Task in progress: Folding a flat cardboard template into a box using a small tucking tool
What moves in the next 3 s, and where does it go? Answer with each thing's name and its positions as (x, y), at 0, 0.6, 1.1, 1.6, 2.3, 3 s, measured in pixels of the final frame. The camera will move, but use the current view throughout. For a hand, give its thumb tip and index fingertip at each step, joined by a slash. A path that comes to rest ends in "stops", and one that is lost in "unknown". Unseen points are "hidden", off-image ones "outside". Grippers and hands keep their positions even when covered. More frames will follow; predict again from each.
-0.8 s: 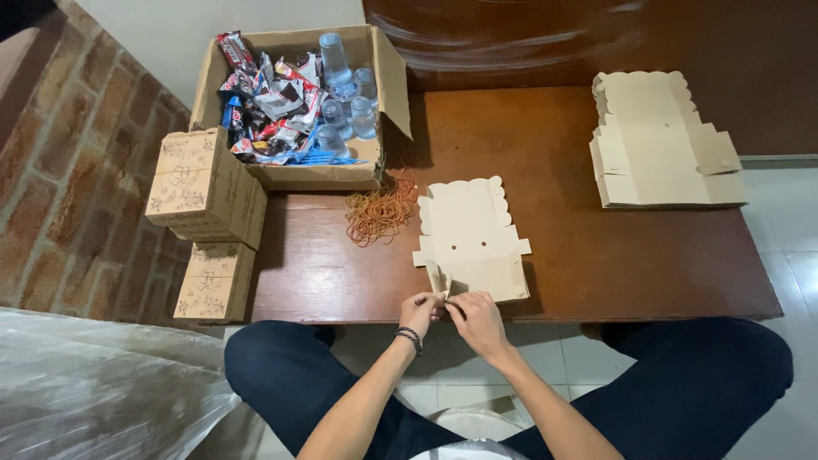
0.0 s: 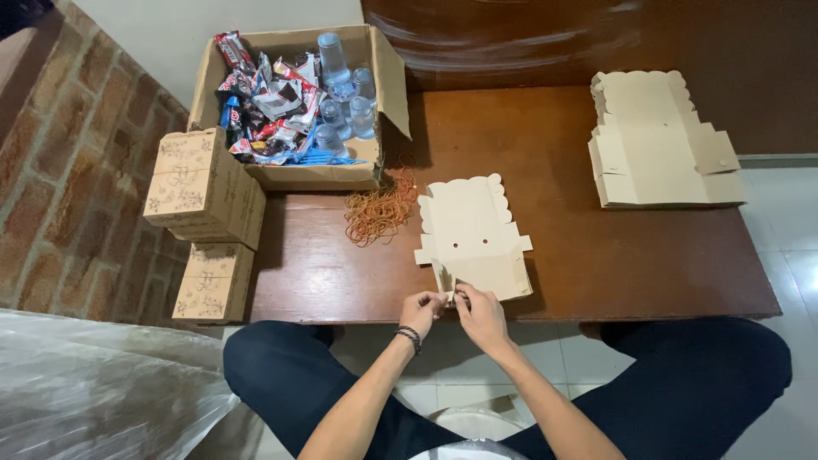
left hand: (442, 299)/(445, 299) (450, 298)/(451, 297) (453, 293)/(447, 296) (452, 295)/(443, 304) (429, 297)/(422, 310) (435, 269)/(408, 275)
right hand: (458, 296)/(455, 290) (457, 296)/(456, 296) (461, 297)/(455, 300) (461, 295)/(462, 298) (493, 287)/(518, 277) (499, 283)/(546, 267)

